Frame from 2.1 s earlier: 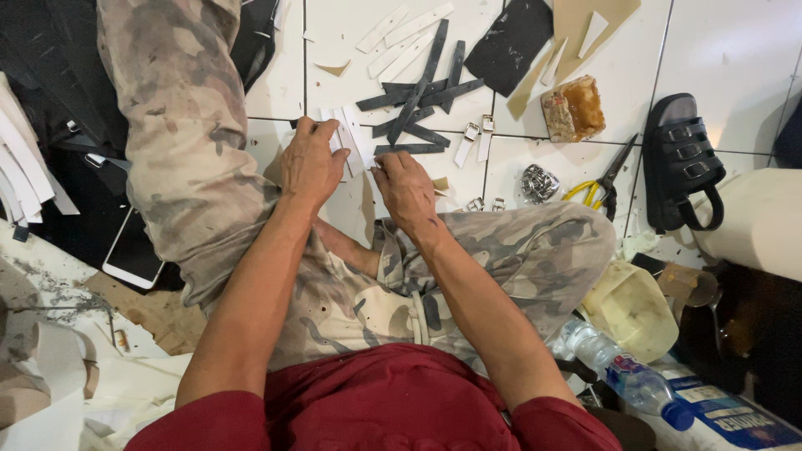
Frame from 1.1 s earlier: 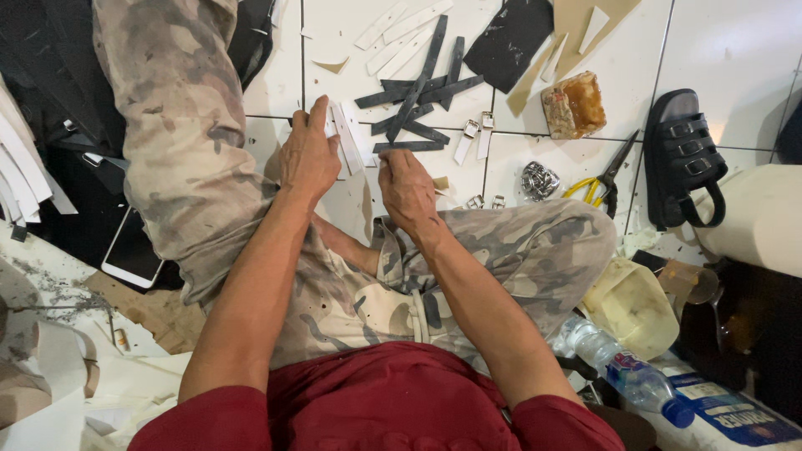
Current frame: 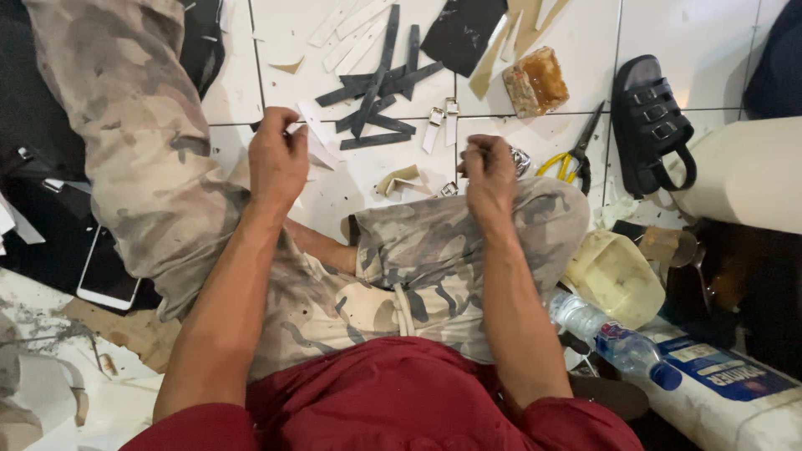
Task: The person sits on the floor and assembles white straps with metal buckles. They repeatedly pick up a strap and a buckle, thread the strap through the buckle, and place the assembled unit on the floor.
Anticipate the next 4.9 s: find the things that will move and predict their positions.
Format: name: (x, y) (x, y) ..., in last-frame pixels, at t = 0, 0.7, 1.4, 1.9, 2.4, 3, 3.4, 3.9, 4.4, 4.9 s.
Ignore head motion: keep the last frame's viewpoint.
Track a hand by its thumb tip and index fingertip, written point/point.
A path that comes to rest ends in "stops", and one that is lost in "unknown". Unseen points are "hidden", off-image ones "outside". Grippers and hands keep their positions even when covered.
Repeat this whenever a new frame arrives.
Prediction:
white strap: (316, 148) (319, 147) (491, 121) (536, 128) (516, 129) (416, 170) (418, 171) (410, 206) (506, 164) (458, 156)
metal buckle: (449, 190) (449, 190) (449, 190) (472, 187) (455, 186) (406, 176) (400, 176) (393, 215) (362, 212) (373, 198)
metal buckle: (473, 188) (473, 188) (473, 188) (473, 188) (473, 188) (473, 188) (473, 188) (473, 188) (473, 188) (444, 173)
left hand: (303, 128)/(292, 118) (299, 126)/(296, 115) (380, 140)/(377, 127) (453, 193)/(463, 188) (451, 196)/(453, 187) (401, 190)/(409, 186) (392, 188)/(396, 172) (393, 226)/(397, 209) (365, 216)/(378, 204) (394, 233)/(402, 227)
right hand: (472, 149)/(471, 140) (447, 153)/(444, 146) (482, 134)/(465, 132) (538, 123)/(528, 120) (517, 129)/(515, 123) (409, 174)/(410, 187) (404, 179)/(410, 185) (407, 219)/(407, 223) (500, 177)/(504, 176) (457, 169)/(461, 171)

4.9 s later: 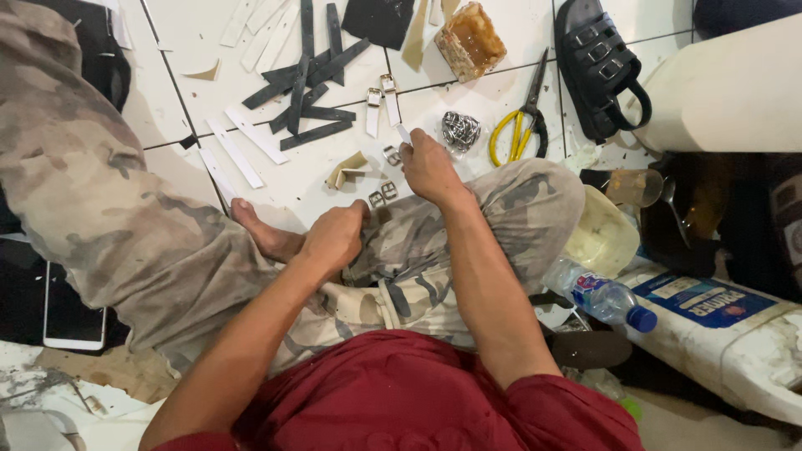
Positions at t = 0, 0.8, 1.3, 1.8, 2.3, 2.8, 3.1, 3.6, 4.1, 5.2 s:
white strap: (405, 135) (339, 180) (335, 178) (332, 177) (338, 179) stops
metal buckle: (315, 198) (327, 172) (336, 181) stops
left hand: (353, 226)/(361, 218) (320, 166)/(317, 163) (330, 173)/(327, 172) (327, 176)/(324, 171) (329, 171)/(330, 166) (322, 167)/(319, 165) (316, 169)/(319, 160) (323, 172)/(320, 158) stops
right hand: (405, 149)/(411, 150) (350, 186)/(342, 179) (343, 190)/(340, 181) (342, 193)/(340, 161) (338, 184)/(343, 174) (336, 184)/(333, 174) (340, 183)/(341, 180) (339, 187)/(339, 183) (338, 184)/(339, 180) (349, 165)/(344, 166)

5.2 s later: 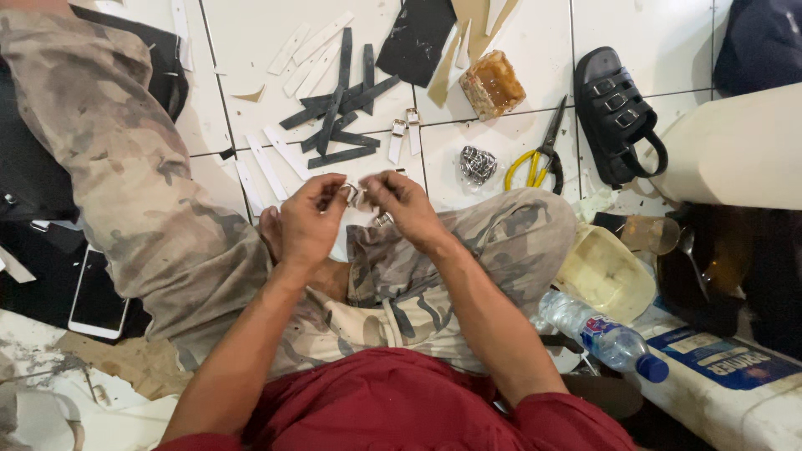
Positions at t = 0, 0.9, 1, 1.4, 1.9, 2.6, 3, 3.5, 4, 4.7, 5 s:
white strap: (357, 197) (358, 199) (358, 199) (364, 198) (357, 207) (351, 202) (354, 201) (352, 199) (355, 201) (357, 203) (373, 210)
left hand: (343, 189)/(343, 177) (350, 202)/(352, 188) (348, 204)/(353, 188) (352, 203)/(363, 185) (349, 205)/(362, 191) (341, 198)/(338, 179) (329, 188)/(324, 169) (327, 186)/(326, 171) (358, 207)/(347, 183) (353, 207)/(352, 192) (343, 198)/(344, 189)
right hand: (369, 183)/(365, 185) (356, 205)/(360, 200) (354, 207)/(362, 204) (363, 204)/(372, 198) (354, 210)/(363, 197) (345, 210)/(344, 189) (348, 208)/(347, 191) (343, 211)/(342, 184) (351, 211)/(349, 191) (353, 208)/(355, 200) (358, 199)/(351, 190)

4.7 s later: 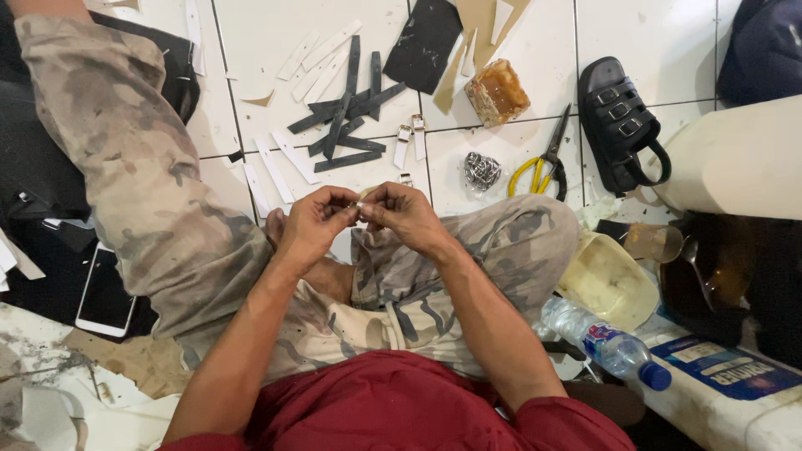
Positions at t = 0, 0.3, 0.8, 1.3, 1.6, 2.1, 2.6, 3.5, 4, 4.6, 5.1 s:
white strap: (362, 207) (378, 214) (392, 218) (391, 217) (392, 214) (383, 215) (387, 216) (361, 217) (361, 215) (374, 215) (442, 145)
metal buckle: (358, 205) (358, 210) (372, 217) (369, 215) (372, 210) (377, 217) (379, 222) (355, 221) (359, 220) (379, 199) (443, 120)
left hand: (358, 211)/(357, 196) (349, 202)/(349, 193) (362, 213)/(366, 202) (369, 218)/(367, 203) (360, 214)/(363, 206) (365, 228)/(379, 224) (376, 240)/(384, 235) (355, 230)/(351, 212) (355, 210)/(351, 209) (373, 191)/(365, 173) (332, 223)/(331, 208)
right hand: (358, 212)/(360, 204) (363, 203)/(357, 194) (375, 213)/(376, 209) (375, 206)/(373, 205) (389, 193)/(379, 196) (394, 203)/(390, 195) (398, 204)/(394, 195) (362, 228)/(368, 232) (362, 223)/(367, 221) (385, 209)/(381, 204) (446, 141)/(446, 137)

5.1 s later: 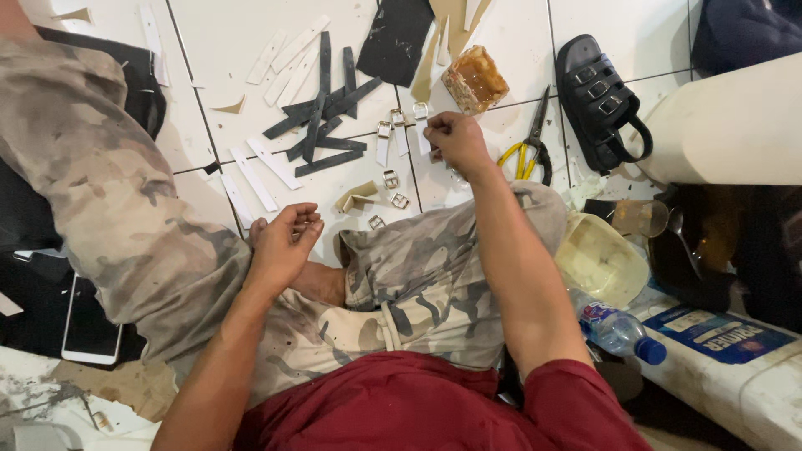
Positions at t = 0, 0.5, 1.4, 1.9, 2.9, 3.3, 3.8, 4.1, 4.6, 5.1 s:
white strap: (236, 200) (236, 200) (236, 200) (237, 195) (238, 188) (250, 206) (352, 207) (403, 172) (429, 148) (423, 154)
left hand: (318, 226)/(315, 210) (323, 222)/(319, 206) (295, 209)/(288, 194) (210, 185)/(208, 173) (241, 197)/(219, 183) (243, 188)/(232, 183) (348, 201)/(338, 182) (363, 197)/(356, 181) (397, 209)/(404, 193) (398, 185)/(397, 174)
right hand: (426, 133)/(426, 128) (419, 134)/(422, 130) (435, 121)/(441, 111) (418, 172)/(410, 169) (462, 130)/(458, 125) (465, 130)/(459, 126) (372, 183)/(366, 175) (405, 152)/(401, 152) (433, 136)/(437, 129) (421, 143)/(426, 136)

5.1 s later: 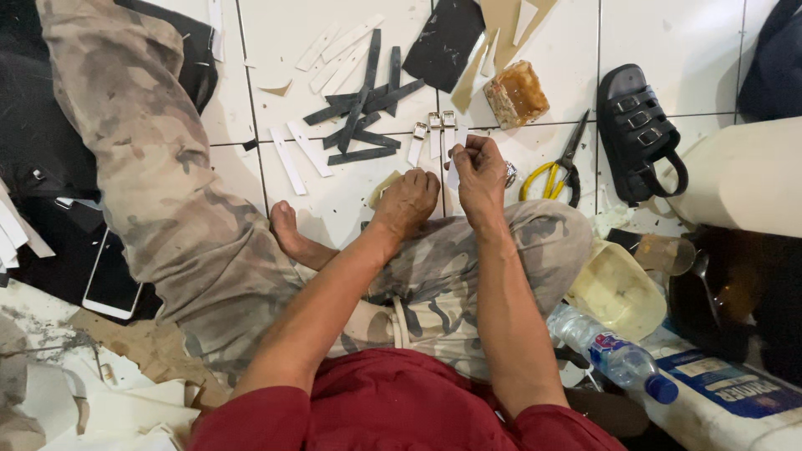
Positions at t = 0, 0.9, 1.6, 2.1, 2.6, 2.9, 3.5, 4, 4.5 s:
white strap: (457, 158) (389, 238) (404, 219) (403, 220) (405, 210) (392, 222) (386, 200) stops
metal buckle: (422, 177) (371, 221) (383, 202) (384, 202) (390, 189) (375, 194) (338, 201) (338, 223) (338, 223)
left hand: (427, 186)/(427, 175) (363, 219)/(367, 210) (302, 157)/(289, 139) (310, 157)/(301, 136) (312, 153)/(306, 133) (379, 191)/(376, 183) (335, 193)/(337, 191) (316, 190)/(312, 184) (286, 162)/(269, 152)
right hand: (457, 147)/(462, 141) (375, 217)/(376, 219) (395, 195)/(394, 201) (392, 194)/(392, 202) (402, 188)/(398, 190) (381, 199)/(379, 198) (388, 201)/(390, 176) (388, 198)/(393, 182) (385, 198)/(391, 183)

